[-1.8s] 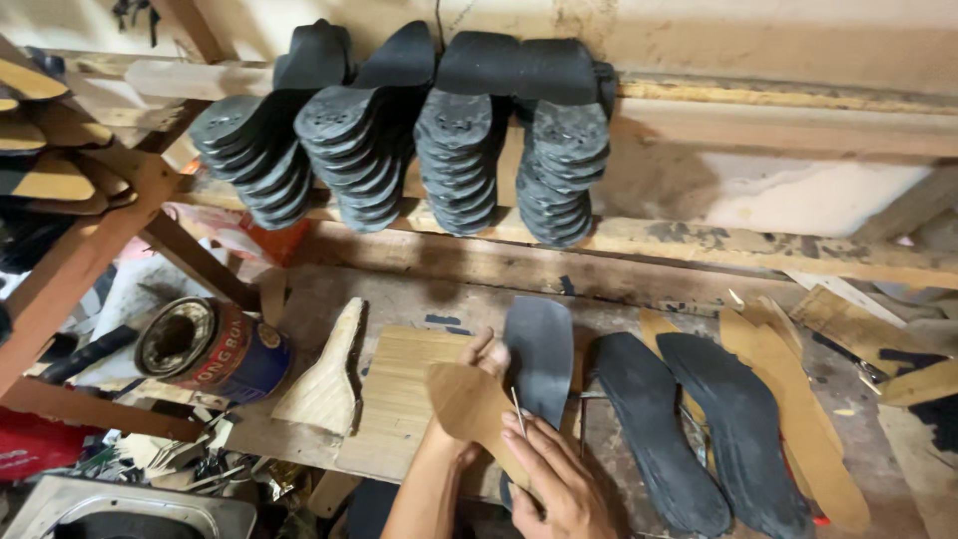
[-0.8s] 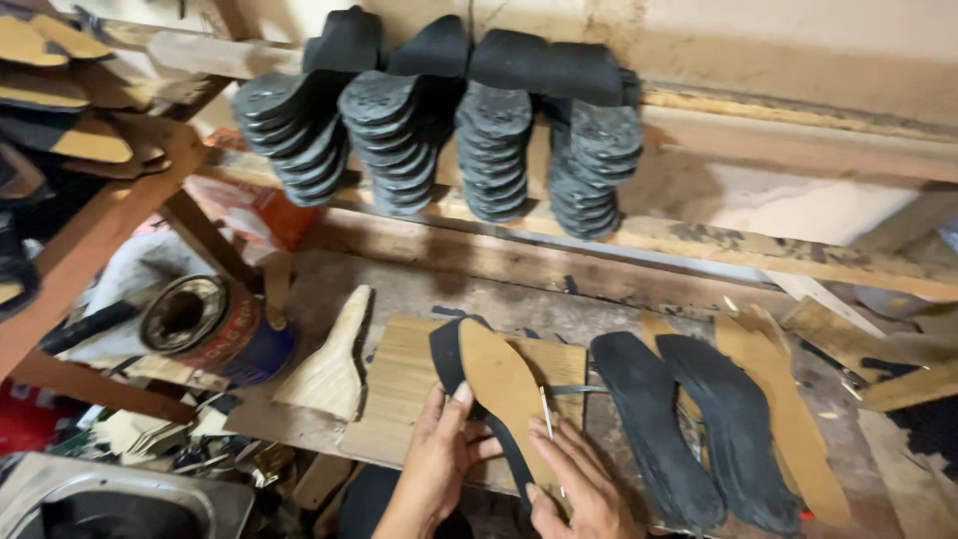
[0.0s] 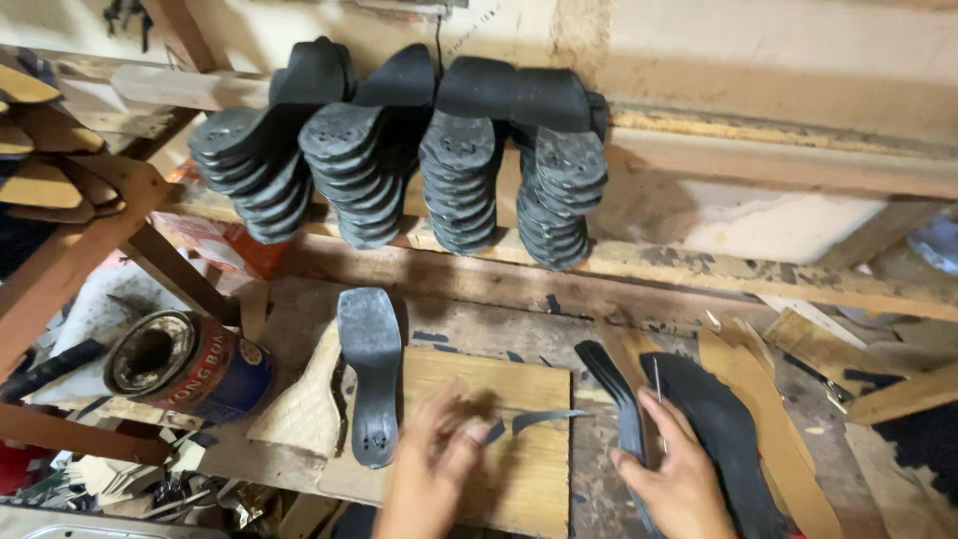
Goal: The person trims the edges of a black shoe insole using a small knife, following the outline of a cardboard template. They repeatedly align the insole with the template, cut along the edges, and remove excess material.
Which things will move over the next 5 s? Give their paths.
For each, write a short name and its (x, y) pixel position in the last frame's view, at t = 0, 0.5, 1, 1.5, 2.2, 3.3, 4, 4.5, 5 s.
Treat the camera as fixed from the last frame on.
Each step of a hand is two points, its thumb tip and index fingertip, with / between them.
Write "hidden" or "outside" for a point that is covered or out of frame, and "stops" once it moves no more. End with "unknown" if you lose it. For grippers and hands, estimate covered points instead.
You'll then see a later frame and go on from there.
tan cardboard insole template: (647, 419) (621, 363) (662, 378) (491, 470) (500, 495) (505, 490) stops
thin metal stick tool: (659, 386) (677, 392) (699, 398) (599, 500) (608, 534) outside stops
black insole: (623, 419) (529, 443) (497, 457) (474, 464) (495, 469) (488, 480) stops
black insole: (629, 419) (598, 425) (627, 476) stops
black insole: (635, 419) (610, 423) (614, 430) (618, 440) stops
left hand: (477, 429)/(457, 383) (541, 445)/(554, 427) (490, 444)/(518, 440) (489, 465)/(499, 431) (464, 461)/(461, 436) (470, 453)/(466, 435) stops
right hand: (617, 456)/(638, 397) (634, 454)/(627, 409) (650, 434)/(677, 395) (567, 519)/(567, 477) outside/(570, 517) outside/(562, 527) outside/(565, 525) outside/(563, 530) outside/(567, 531)

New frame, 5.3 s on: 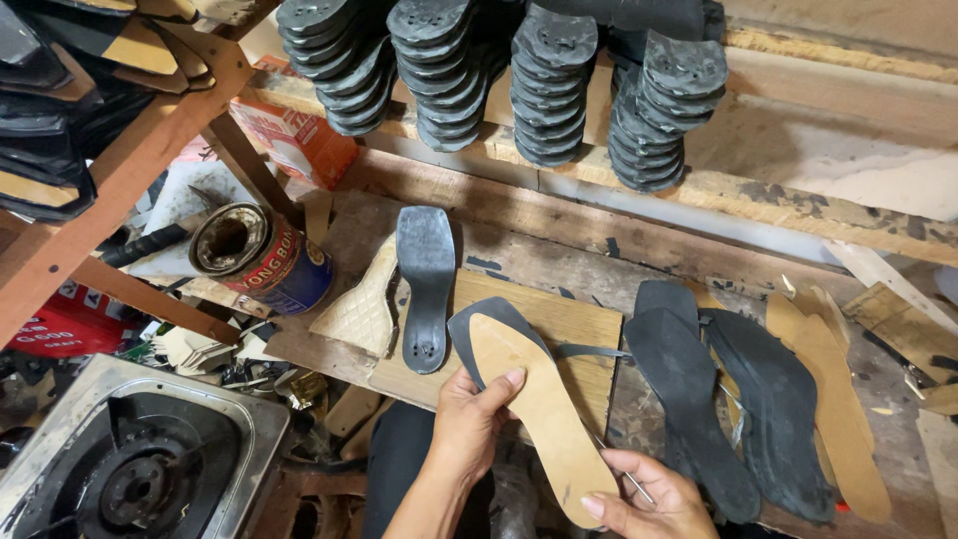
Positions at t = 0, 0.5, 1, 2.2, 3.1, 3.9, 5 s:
tan cardboard insole template: (548, 412) (549, 410) (550, 412) (562, 455) (560, 460) (549, 445) (565, 426)
thin metal stick tool: (635, 481) (636, 482) (635, 484) (551, 423) hidden (590, 463) (599, 451)
black insole: (533, 400) (534, 399) (535, 400) (556, 440) (555, 447) (540, 432) (536, 417)
left hand: (517, 373)/(516, 357) (517, 372)/(520, 361) (520, 370)/(521, 361) (558, 423)/(561, 408) (553, 431)/(560, 418) (534, 408)/(536, 402) (490, 374)/(531, 378)
right hand: (596, 502)/(596, 461) (598, 500)/(597, 461) (598, 501)/(597, 460) (544, 431)/(544, 424) (563, 376)/(562, 365) (577, 505)/(584, 452) (579, 509)/(594, 442)

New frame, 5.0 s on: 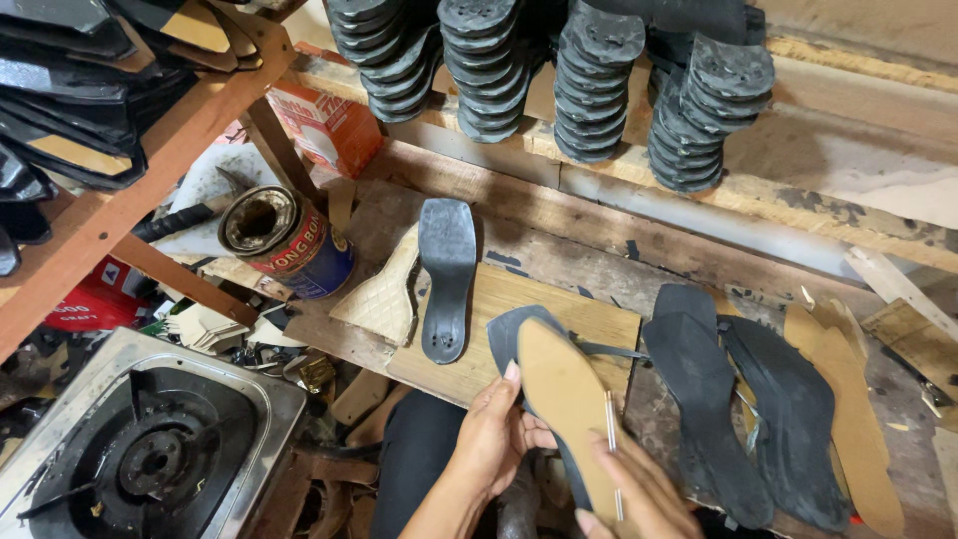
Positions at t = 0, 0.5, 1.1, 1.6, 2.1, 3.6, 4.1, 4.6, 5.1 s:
thin metal stick tool: (614, 449) (601, 448) (641, 461) (641, 476) (640, 493) (638, 497) (640, 500) (638, 507) hidden
black insole: (554, 412) (566, 416) (562, 414) (563, 416) (559, 412) (560, 420) (561, 421) (563, 428) (567, 428)
left hand: (510, 366)/(550, 373) (546, 386)/(562, 387) (542, 380)/(549, 376) (538, 375)/(545, 367) (533, 372)/(541, 363) (536, 378)/(541, 365) (537, 379)/(539, 368) (538, 387)/(542, 372) (551, 392)/(549, 369)
right hand: (592, 505)/(610, 439) (569, 507)/(592, 439) (616, 503)/(636, 449) (614, 505)/(624, 450) (609, 512)/(614, 459) (606, 522)/(613, 467) (610, 522)/(614, 468) (611, 533)/(618, 479) (615, 528)/(621, 479)

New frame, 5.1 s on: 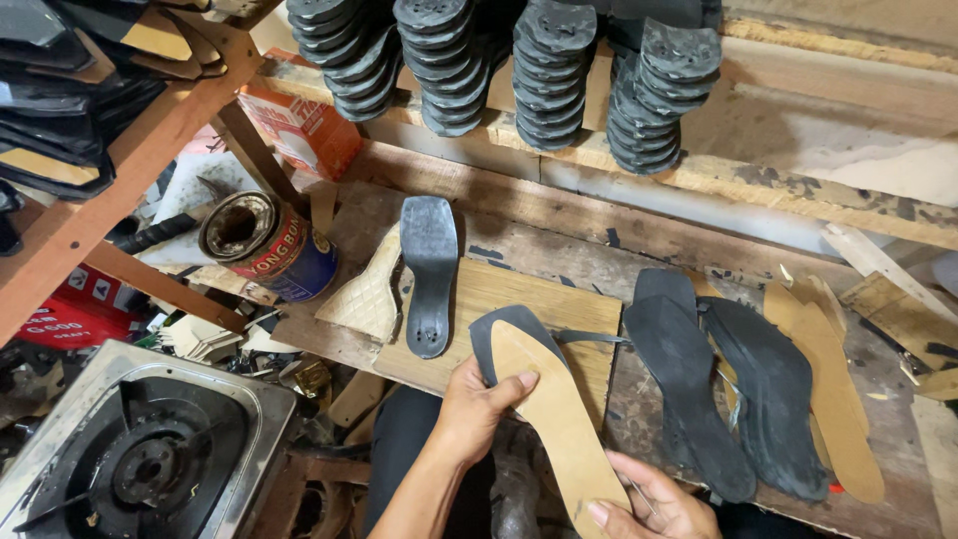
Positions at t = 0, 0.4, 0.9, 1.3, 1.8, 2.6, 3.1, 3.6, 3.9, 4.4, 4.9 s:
tan cardboard insole template: (563, 422) (568, 423) (571, 423) (573, 438) (590, 466) (573, 460) (583, 434) (707, 408) (683, 413) (591, 430) (584, 429)
thin metal stick tool: hidden hidden hidden (657, 443) (580, 379) (614, 444) (610, 460) (753, 443) (729, 452) (614, 442) (607, 442)
black insole: (548, 410) (553, 410) (556, 409) (562, 424) (580, 451) (565, 444) (572, 419) (565, 414) (573, 413) stops
left hand: (531, 377)/(529, 355) (535, 378)/(535, 359) (536, 379)/(538, 360) (549, 397)/(552, 379) (578, 431)/(581, 414) (560, 419)/(562, 402) (549, 381)/(559, 383) (524, 363)/(543, 359) (531, 361)/(552, 355) (545, 380)/(557, 380) (551, 377)/(562, 379)
right hand: (602, 508)/(608, 460) (604, 503)/(609, 459) (609, 504)/(612, 461) (646, 464)/(641, 434) (601, 403)/(595, 378) (633, 457)/(624, 441) (608, 497)/(607, 452) (697, 480)/(742, 434) (670, 486)/(693, 436) (609, 479)/(603, 451) (608, 481)/(608, 449)

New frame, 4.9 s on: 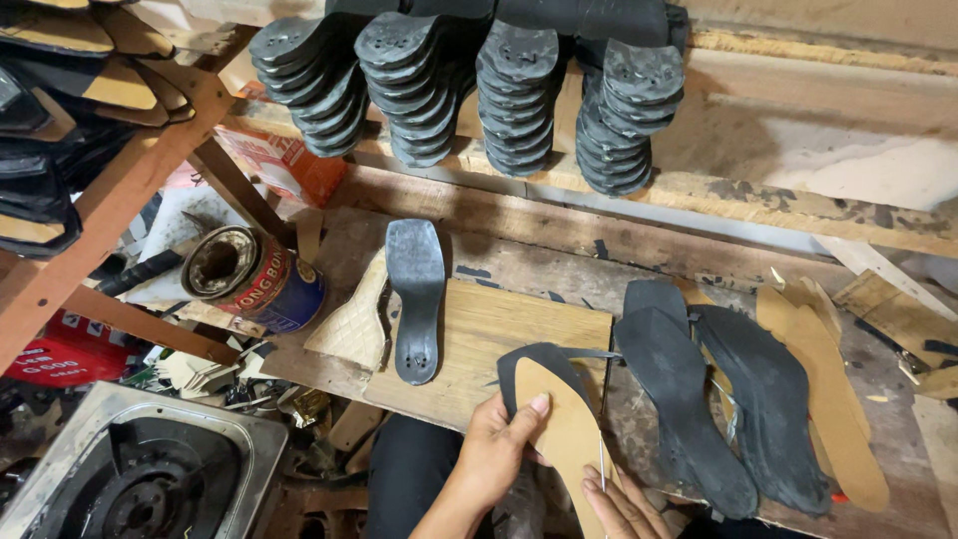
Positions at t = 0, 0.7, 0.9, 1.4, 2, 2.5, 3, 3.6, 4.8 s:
tan cardboard insole template: (578, 449) (564, 449) (563, 453) (567, 452) (567, 450) (567, 456) (572, 476) (583, 511) (571, 486)
thin metal stick tool: (603, 461) hidden hidden hidden hidden hidden (650, 464) (605, 456) (609, 475)
black insole: (566, 436) (564, 435) (567, 438) (562, 440) (564, 439) (563, 446) (568, 471) (586, 520) (565, 489)
left hand: (541, 398)/(553, 399) (516, 383)/(529, 380) (517, 390)/(528, 384) (529, 397)/(530, 382) (530, 397)/(533, 385) (533, 403)/(536, 390) (547, 429)/(550, 421) (569, 466)/(574, 456) (556, 443)/(561, 431)
right hand: (607, 502)/(605, 468) outside/(626, 504) outside/(620, 505) (598, 538)/(580, 496) (604, 531)/(576, 495) (598, 532)/(576, 509) (664, 491)/(658, 468) (614, 470)/(612, 450) (622, 490)/(621, 472)

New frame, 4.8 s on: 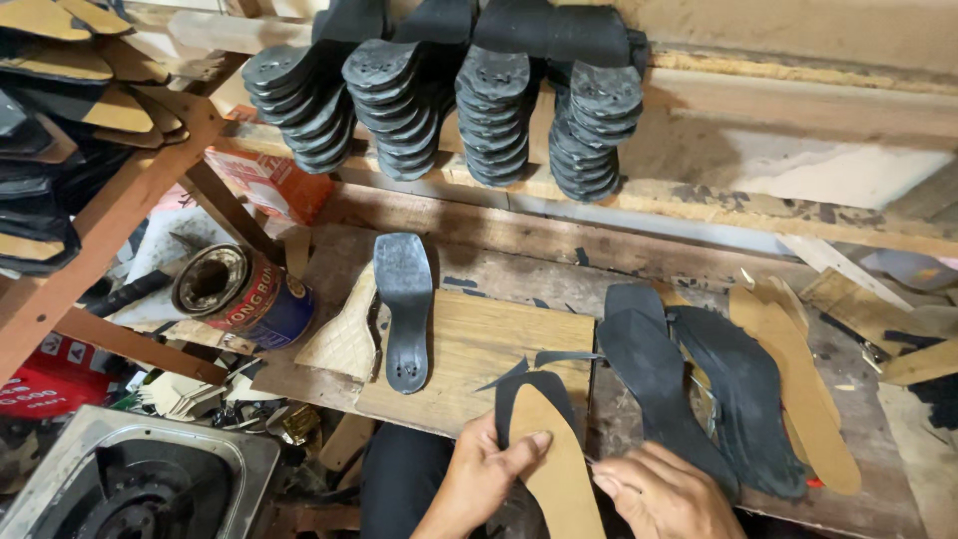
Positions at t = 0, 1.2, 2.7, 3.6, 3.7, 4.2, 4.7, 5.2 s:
tan cardboard insole template: (560, 479) (694, 414) (634, 378) (571, 431) (562, 439) (550, 456) (551, 451) (557, 447)
thin metal stick tool: (596, 467) (742, 444) (678, 419) hidden hidden hidden hidden hidden
black insole: (551, 466) (520, 431) (507, 334) stops
black insole: (665, 401) (665, 401) (590, 445) (541, 421) (549, 415) (551, 427) (542, 432) (543, 432)
left hand: (545, 438)/(549, 427) (465, 378)/(500, 377) (587, 451)/(595, 432) (550, 427)/(549, 403) (534, 418)/(533, 396) (519, 421)/(513, 392) (524, 413)/(518, 393) (528, 414)/(520, 398)
right hand: (609, 480)/(607, 463) (686, 479)/(723, 432) (640, 449)/(662, 388) (609, 505)/(608, 477) (614, 505)/(620, 477) (607, 516)/(610, 492) (606, 526)/(612, 500) (605, 519)/(612, 501)

